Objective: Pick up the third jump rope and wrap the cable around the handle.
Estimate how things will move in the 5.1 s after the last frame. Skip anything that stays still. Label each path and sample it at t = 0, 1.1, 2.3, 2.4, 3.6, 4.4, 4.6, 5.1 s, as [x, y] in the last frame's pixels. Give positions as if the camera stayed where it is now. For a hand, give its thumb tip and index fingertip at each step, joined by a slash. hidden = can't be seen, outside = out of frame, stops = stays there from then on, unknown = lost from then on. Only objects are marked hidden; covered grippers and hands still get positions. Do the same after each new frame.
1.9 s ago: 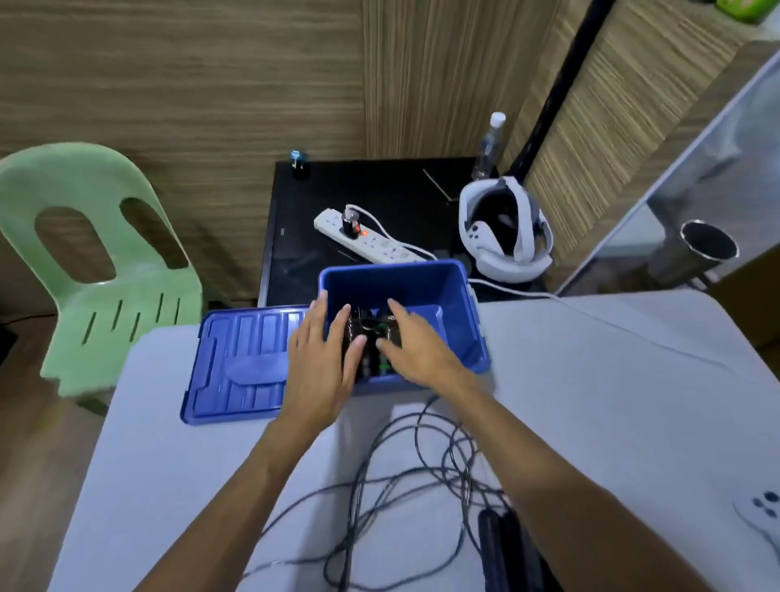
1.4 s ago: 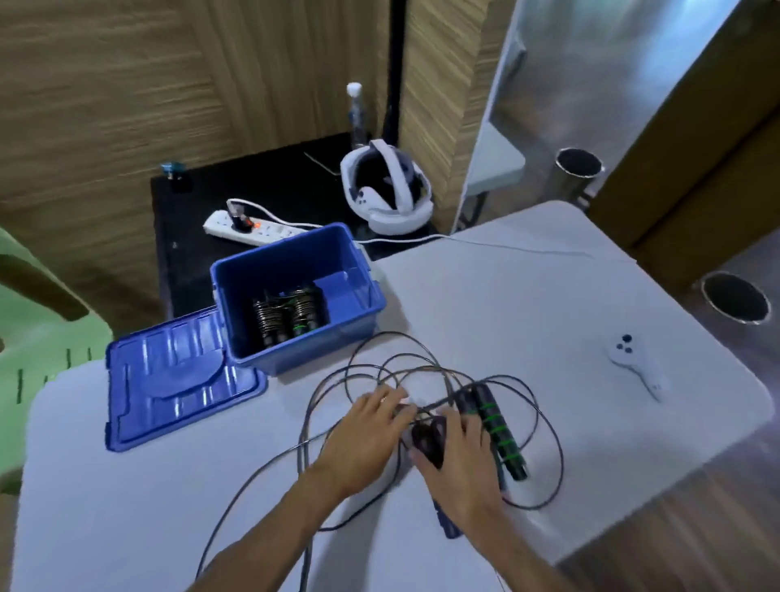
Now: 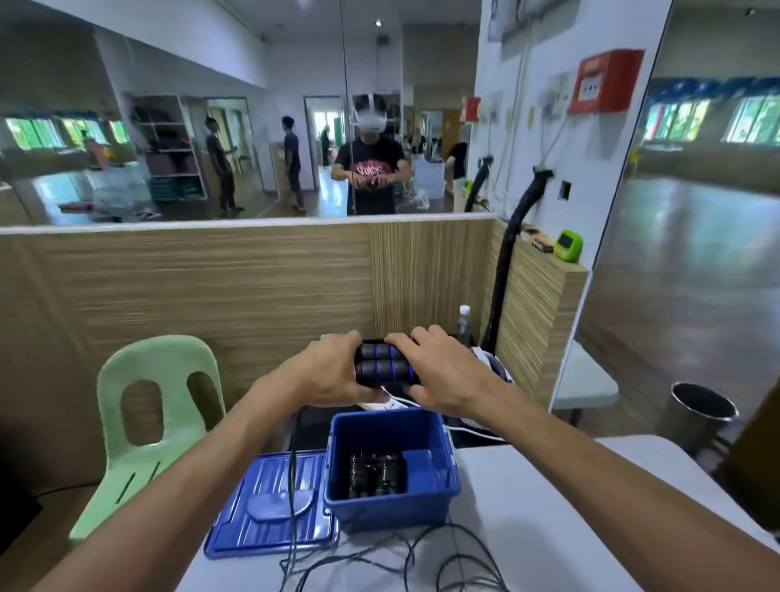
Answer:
jump rope with black and blue handles: [385, 364] [387, 303] [401, 383] [408, 399] [426, 358] [413, 464] [406, 466] [448, 426]
left hand: [386, 397]/[356, 361] [380, 359]/[401, 379] [403, 356]/[396, 384] [416, 341]/[394, 370] [440, 437]/[449, 463] [414, 401]/[415, 394] [418, 393]/[412, 386] [426, 418]/[433, 408]
right hand: [404, 380]/[390, 336] [402, 329]/[407, 303] [428, 395]/[416, 364] [436, 405]/[426, 366] [448, 373]/[452, 356] [437, 462]/[433, 432] [417, 486]/[432, 445] [436, 420]/[444, 382]

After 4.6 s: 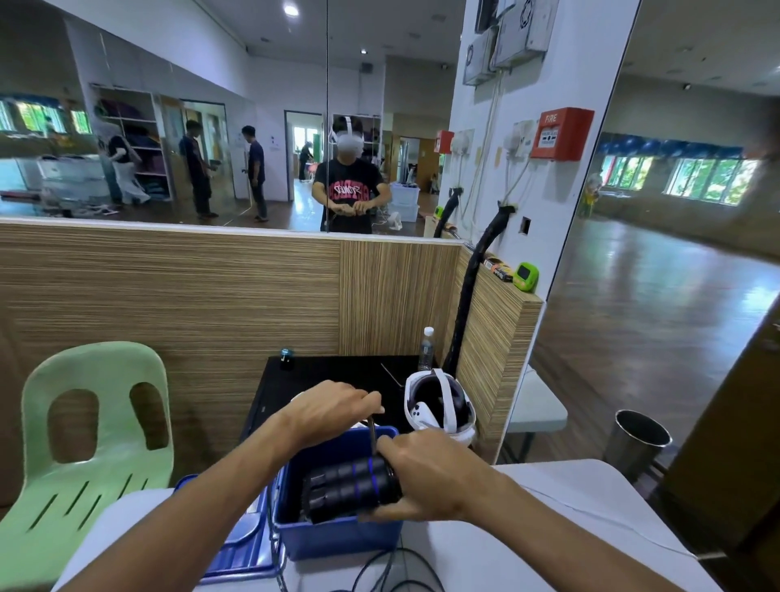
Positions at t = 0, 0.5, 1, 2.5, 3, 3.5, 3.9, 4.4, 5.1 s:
jump rope with black and blue handles: [358, 486] [402, 446] [359, 443] [377, 400] [369, 404] [357, 459] [357, 466] [336, 482] [373, 397]
left hand: [377, 412]/[371, 404] [382, 437]/[390, 427] [390, 378]/[374, 386] [376, 433]/[396, 460] [377, 463]/[386, 482] [342, 466]/[321, 451] [368, 407]/[368, 403] [360, 392]/[332, 414] [380, 446]/[394, 468]
right hand: [369, 506]/[387, 465] [392, 439]/[403, 402] [382, 445]/[390, 424] [400, 414]/[404, 391] [390, 427]/[392, 400] [356, 501]/[370, 456] [362, 490]/[382, 441] [355, 498]/[364, 457] [375, 416]/[387, 368]

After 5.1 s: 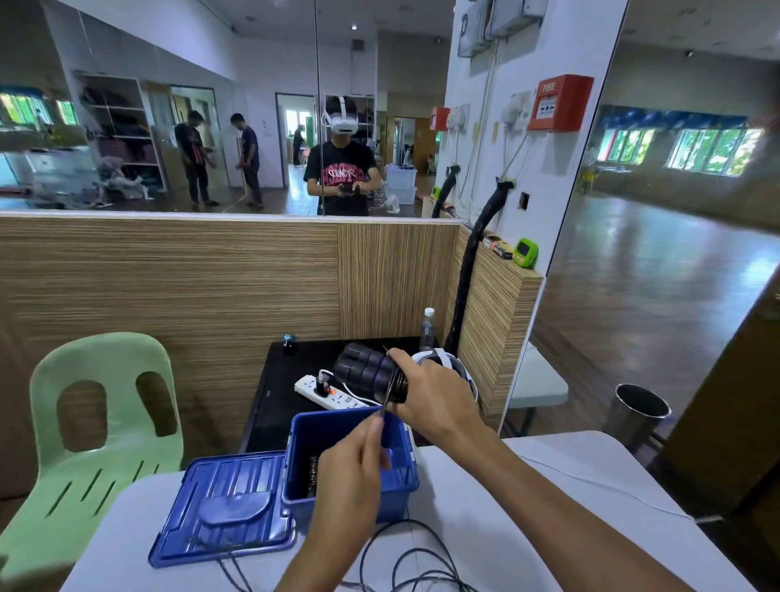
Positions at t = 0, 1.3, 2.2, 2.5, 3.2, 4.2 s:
jump rope with black and blue handles: [375, 373] [369, 450] [394, 373] [387, 362] [403, 361] [395, 487]
left hand: [383, 421]/[398, 440] [373, 409]/[350, 426] [408, 392]/[394, 407] [394, 406]/[399, 449] [370, 429]/[367, 455] [397, 435]/[368, 431]
right hand: [378, 392]/[388, 346] [385, 473]/[372, 430] [395, 395]/[421, 361] [396, 374]/[418, 341] [399, 401]/[406, 353] [414, 503]/[403, 449]

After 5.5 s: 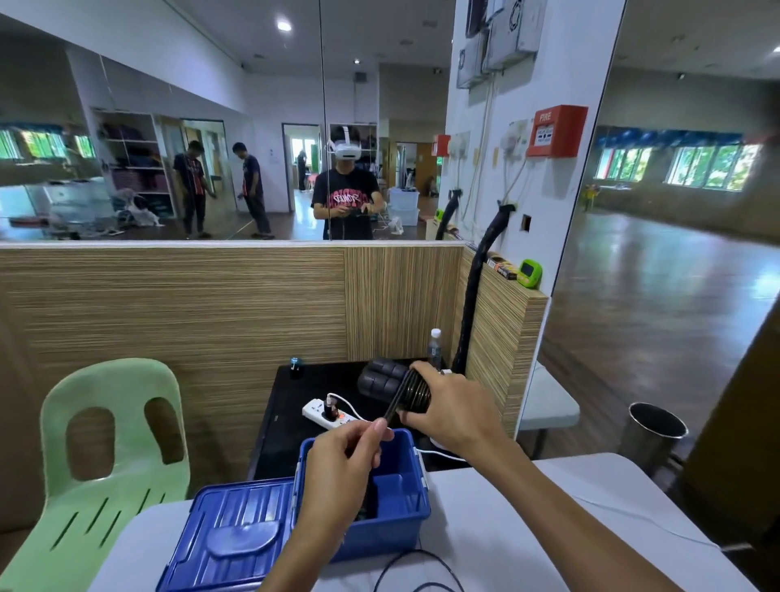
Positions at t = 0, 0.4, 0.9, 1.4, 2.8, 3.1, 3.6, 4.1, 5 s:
jump rope with black and blue handles: [397, 386] [375, 445] [396, 433] [408, 398] [396, 475] [417, 405] [430, 386] [418, 414] [404, 442]
left hand: [384, 412]/[398, 433] [353, 328]/[364, 344] [381, 384]/[362, 417] [411, 429]/[414, 458] [394, 432]/[373, 428] [406, 390]/[406, 414] [398, 444]/[406, 482] [390, 442]/[388, 470] [390, 407]/[380, 404]
right hand: [395, 406]/[412, 358] [388, 481]/[396, 415] [399, 455]/[414, 401] [407, 418]/[430, 371] [393, 498]/[404, 442] [397, 428]/[421, 383] [419, 407]/[439, 371] [410, 447]/[417, 394] [385, 469]/[409, 419]

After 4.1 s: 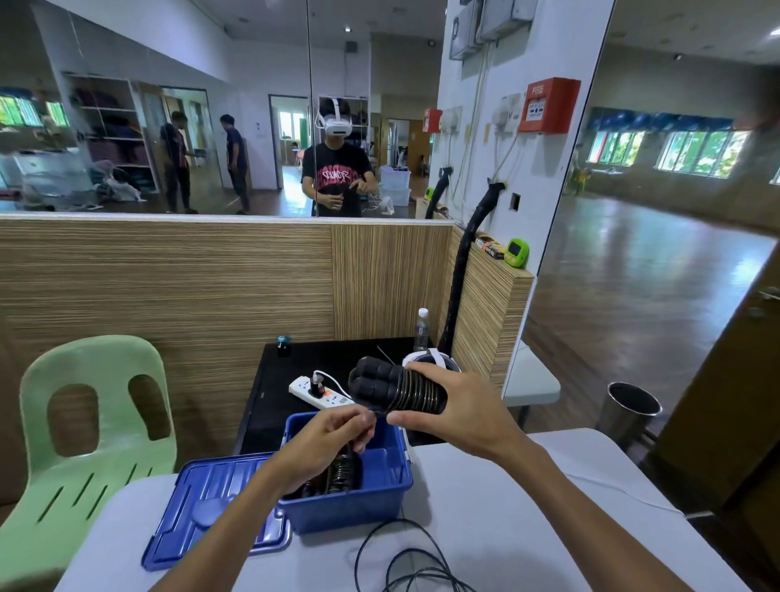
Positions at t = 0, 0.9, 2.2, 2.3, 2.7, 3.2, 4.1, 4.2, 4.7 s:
jump rope with black and blue handles: [400, 388] [386, 415] [394, 393] [393, 393] [390, 392] [390, 383] [380, 411] [381, 415] [370, 445]
left hand: [372, 415]/[370, 442] [372, 381]/[363, 378] [374, 411]/[366, 411] [368, 414]/[364, 412] [351, 422]/[364, 396] [376, 386]/[391, 419] [334, 431]/[334, 442] [335, 428]/[332, 438] [356, 364]/[329, 386]
right hand: [390, 419]/[400, 368] [366, 440]/[391, 393] [378, 414]/[409, 368] [376, 414]/[409, 370] [375, 412]/[408, 368] [376, 404]/[404, 355] [369, 442]/[382, 381] [369, 450]/[381, 385] [365, 480]/[373, 414]

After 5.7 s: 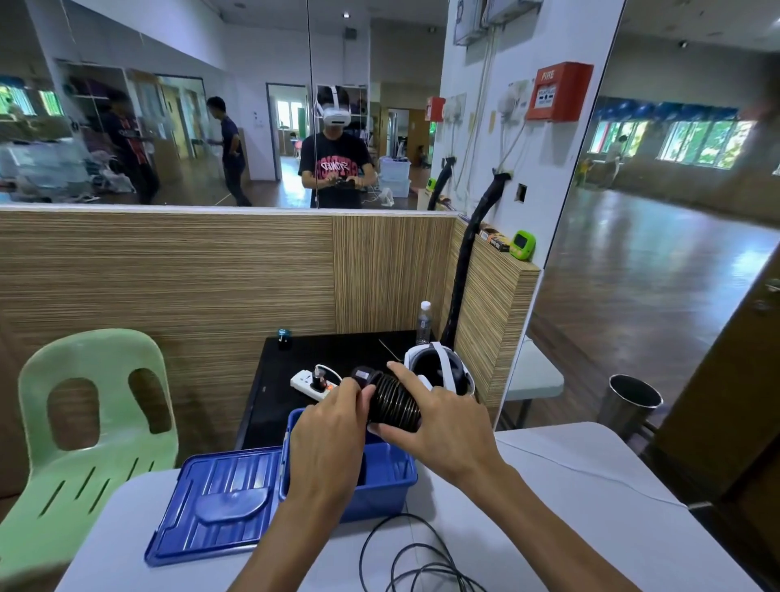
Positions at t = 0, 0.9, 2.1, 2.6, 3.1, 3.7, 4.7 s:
left hand: [370, 394]/[359, 413] [368, 390]/[372, 394] [367, 368]/[366, 375] [369, 369]/[370, 378] [370, 374]/[365, 377] [370, 377]/[362, 384] [381, 351]/[375, 374]
right hand: [369, 421]/[391, 353] [381, 420]/[400, 369] [363, 428]/[379, 384] [372, 428]/[384, 384] [368, 415]/[377, 372] [371, 417]/[372, 389] [362, 423]/[394, 403]

